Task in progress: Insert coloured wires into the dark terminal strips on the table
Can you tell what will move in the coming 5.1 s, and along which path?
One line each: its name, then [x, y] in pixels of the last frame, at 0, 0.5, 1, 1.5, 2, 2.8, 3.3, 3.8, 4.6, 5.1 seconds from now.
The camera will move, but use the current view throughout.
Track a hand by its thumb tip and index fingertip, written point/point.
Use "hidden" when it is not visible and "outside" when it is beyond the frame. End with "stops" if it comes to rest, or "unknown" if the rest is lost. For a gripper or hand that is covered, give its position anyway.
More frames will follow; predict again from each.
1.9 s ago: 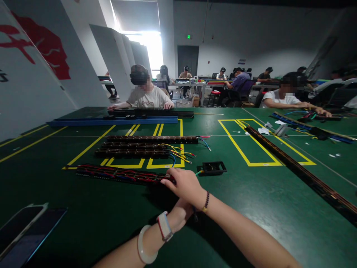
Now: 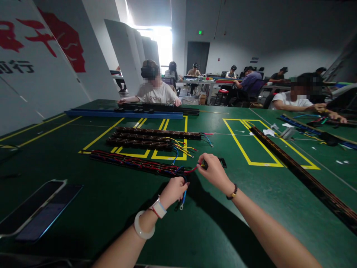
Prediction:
black plastic end housing: [221, 163] [218, 161] [223, 189] [217, 205] [216, 198] [220, 182] [213, 157] [216, 163] stops
left hand: [190, 183]/[186, 190] [192, 183]/[188, 189] [197, 181]/[199, 179] [199, 175]/[198, 178] [196, 175]/[198, 177] [195, 177]/[199, 181] [196, 180]/[199, 180] unknown
right hand: [200, 165]/[200, 164] [205, 175]/[198, 163] [205, 177]/[201, 176] [199, 186]/[201, 183] [201, 178]/[202, 180] [202, 171]/[199, 171] [196, 163]/[195, 165] [200, 176]/[196, 171] [189, 164]/[190, 168] [172, 167]/[174, 168]

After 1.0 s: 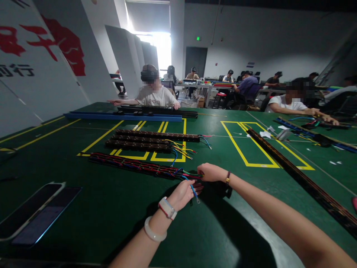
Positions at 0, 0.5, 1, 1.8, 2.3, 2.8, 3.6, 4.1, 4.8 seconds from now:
black plastic end housing: [221, 189] [215, 205] [214, 198] [218, 183] [211, 158] [214, 164] stops
right hand: [203, 178]/[200, 177] [198, 187]/[199, 185] [200, 179]/[201, 181] [200, 172]/[198, 172] [195, 164]/[194, 166] [199, 177]/[195, 172] [188, 165]/[189, 169] [171, 169]/[174, 170] [200, 179]/[197, 179]

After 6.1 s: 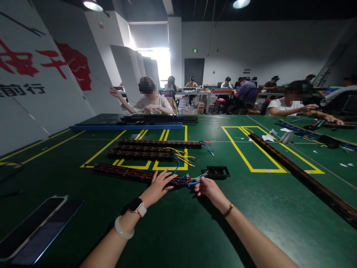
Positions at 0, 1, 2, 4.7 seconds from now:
dark terminal strip with red and blue wires: [139, 175] [132, 169] [148, 161] [151, 159]
black plastic end housing: [218, 173] [209, 174] [219, 159] [219, 154]
left hand: [172, 186]/[177, 176] [163, 182]/[165, 171] [177, 167]/[178, 156] [119, 221]/[120, 211]
right hand: [200, 176]/[197, 181] [186, 185]/[181, 184] [203, 164]/[200, 164] unknown

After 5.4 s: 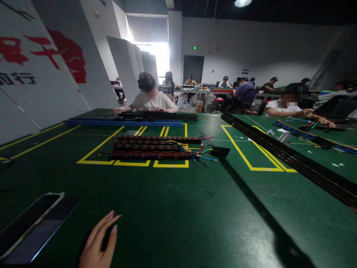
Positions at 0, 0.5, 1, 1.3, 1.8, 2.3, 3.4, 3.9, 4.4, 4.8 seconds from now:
long dark terminal strip with yellow and blue wires: hidden [172, 146] [120, 175] [112, 172] [110, 177] [122, 177] stops
left hand: [115, 230]/[118, 219] [118, 229]/[117, 215] [113, 229]/[113, 215] [112, 228]/[112, 215] [116, 227]/[116, 216] [206, 210]/[201, 222] [190, 190]/[199, 199] [189, 189]/[190, 193] [190, 190]/[194, 195] [190, 192]/[193, 199]

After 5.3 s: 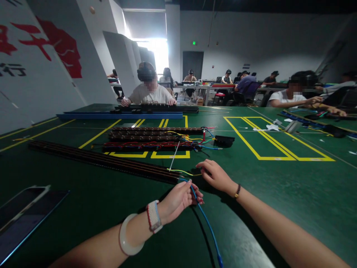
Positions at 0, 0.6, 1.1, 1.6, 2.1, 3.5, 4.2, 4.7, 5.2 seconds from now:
left hand: [193, 181]/[196, 188] [195, 186]/[188, 198] [188, 180]/[185, 195] [193, 185]/[193, 202] [189, 179]/[197, 184] [191, 181]/[196, 190] [194, 182]/[195, 193] [190, 189]/[182, 200] [193, 193]/[184, 202]
right hand: [202, 171]/[196, 168] [202, 171]/[197, 171] [191, 180]/[191, 170] [191, 185]/[194, 182] [194, 185]/[190, 182] [205, 173]/[194, 170] [201, 174]/[196, 165] [202, 173]/[196, 165] [193, 178]/[192, 164]

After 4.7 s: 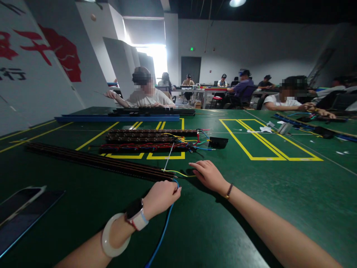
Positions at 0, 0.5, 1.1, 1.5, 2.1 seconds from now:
left hand: [182, 187]/[175, 198] [185, 191]/[177, 200] [189, 192]/[183, 207] [183, 177]/[190, 192] [183, 180]/[186, 185]
right hand: [194, 172]/[189, 165] [186, 177]/[185, 163] [185, 185]/[186, 182] [187, 184]/[183, 184] [184, 189]/[184, 186]

